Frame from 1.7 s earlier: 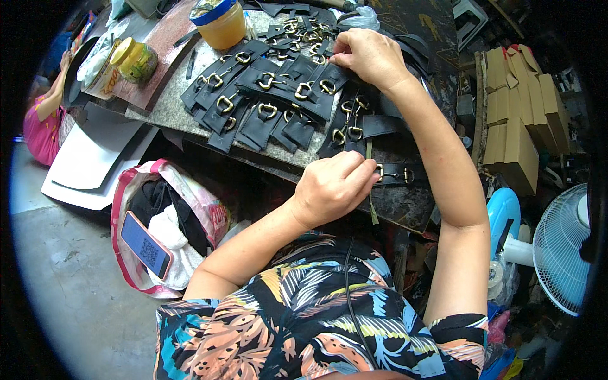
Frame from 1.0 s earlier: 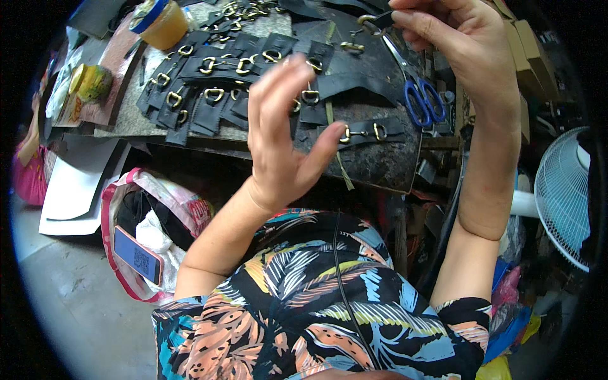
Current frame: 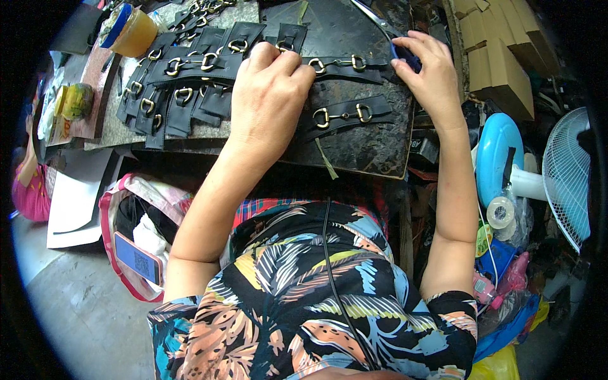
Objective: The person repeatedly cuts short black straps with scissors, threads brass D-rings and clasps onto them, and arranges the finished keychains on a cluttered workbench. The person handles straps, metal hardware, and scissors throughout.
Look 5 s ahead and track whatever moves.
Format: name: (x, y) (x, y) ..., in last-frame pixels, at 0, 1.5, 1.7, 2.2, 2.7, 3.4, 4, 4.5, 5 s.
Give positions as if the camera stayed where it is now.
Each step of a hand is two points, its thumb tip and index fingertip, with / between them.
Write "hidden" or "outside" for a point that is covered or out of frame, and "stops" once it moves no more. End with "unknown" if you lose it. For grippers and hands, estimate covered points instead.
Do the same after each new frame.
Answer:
brass horsebit buckle with short black end straps: (338, 64) (350, 72) (354, 69) (357, 65) (334, 70) stops
left hand: (301, 84)/(305, 75) (302, 88)/(301, 83) (348, 74)/(350, 49) (323, 31)/(315, 24) (301, 78)/(300, 73) (305, 102)/(306, 75) (307, 109)/(297, 74) stops
right hand: (395, 56)/(397, 37) (388, 78)/(388, 67) (385, 69)/(379, 62) (365, 58)/(356, 48) (367, 67)/(365, 58) (376, 72)/(371, 65) (372, 74)/(353, 65) (372, 72)/(362, 63) (369, 76)/(352, 64)

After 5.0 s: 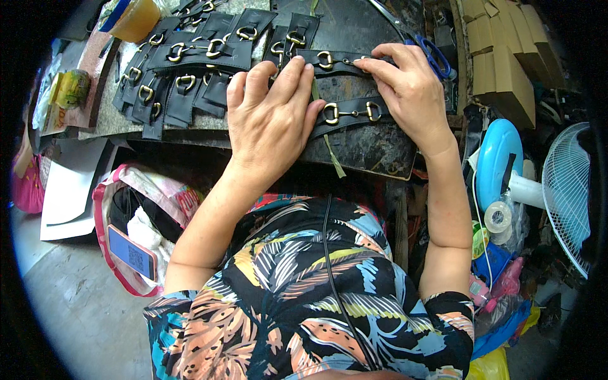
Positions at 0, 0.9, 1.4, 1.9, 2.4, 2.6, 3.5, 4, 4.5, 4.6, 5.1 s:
brass horsebit buckle with short black end straps: (345, 62) (345, 63) (345, 61) (354, 67) (356, 88) (357, 89) (360, 61) (388, 69) (394, 76) (393, 76) (371, 86)
blue-handled scissors: (410, 40) (410, 40) (410, 40) (410, 40) (410, 40) (410, 40) (424, 75) (430, 156) (431, 159) (430, 159) (440, 125)
left hand: (315, 105)/(305, 70) (313, 106)/(305, 75) (304, 102)/(306, 76) (311, 89)/(307, 69) (341, 71)/(345, 77) (345, 78)/(345, 77) (358, 59)/(355, 63) (385, 70)/(381, 70) (387, 75)/(384, 73) (387, 76)/(384, 74) (374, 62)/(372, 63)
right hand: (379, 74)/(362, 60) (380, 89)/(363, 75) (377, 77)/(367, 62) (334, 67)/(339, 57) (355, 78)/(354, 66) (354, 80)/(354, 70) (432, 96)/(432, 81) (411, 184)/(431, 166) (413, 184)/(432, 170) (412, 184)/(431, 171) (425, 139)/(434, 142)

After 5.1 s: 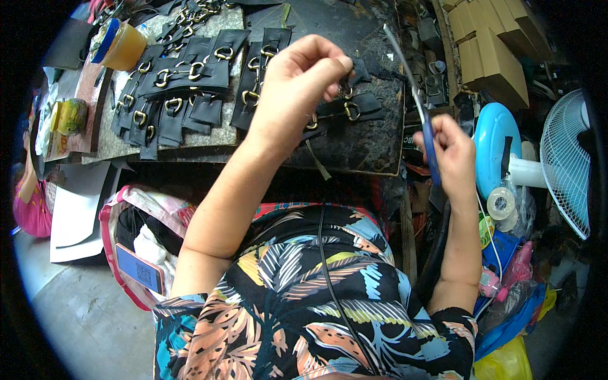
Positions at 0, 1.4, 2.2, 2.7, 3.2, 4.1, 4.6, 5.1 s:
brass horsebit buckle with short black end straps: (346, 87) (334, 76) (316, 67) (323, 66) (337, 70) (354, 74) (353, 75) (346, 62)
blue-handled scissors: (423, 116) (381, 47) (364, 34) stops
left hand: (345, 63)/(344, 64) (293, 85)/(302, 76) (302, 83)/(288, 72) (297, 76)/(295, 62) (328, 76)/(330, 55) (341, 75)/(342, 74) (346, 75)/(341, 74) (341, 67)/(340, 66)
right hand: (412, 133)/(422, 135) (366, 70)/(367, 49) (369, 48)/(379, 34) (360, 69)/(361, 58) (357, 72)/(356, 58) (359, 73)/(353, 70) (355, 69)/(350, 70) (386, 57)/(394, 40)

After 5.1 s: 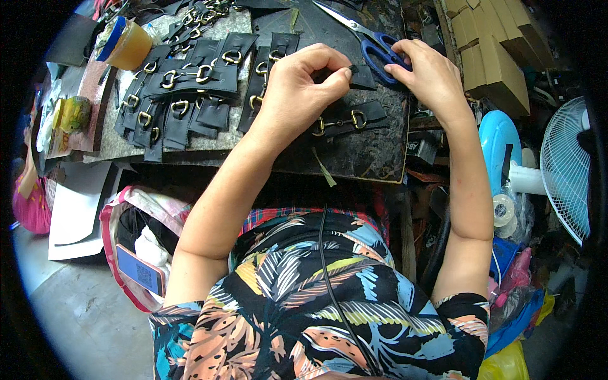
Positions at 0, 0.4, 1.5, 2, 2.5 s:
brass horsebit buckle with short black end straps: (351, 69) (354, 65) (364, 78) (356, 72) (350, 52)
blue-handled scissors: (372, 42) (419, 119) (418, 126) (385, 47) (390, 61)
left hand: (347, 75)/(345, 73) (347, 67)/(349, 73) (357, 78)/(359, 81) (354, 79)/(349, 46) (338, 66)/(339, 53)
right hand: (390, 65)/(398, 48) (408, 158)/(420, 137) (405, 141)/(421, 145) (386, 50)/(391, 43) (388, 49)/(389, 49)

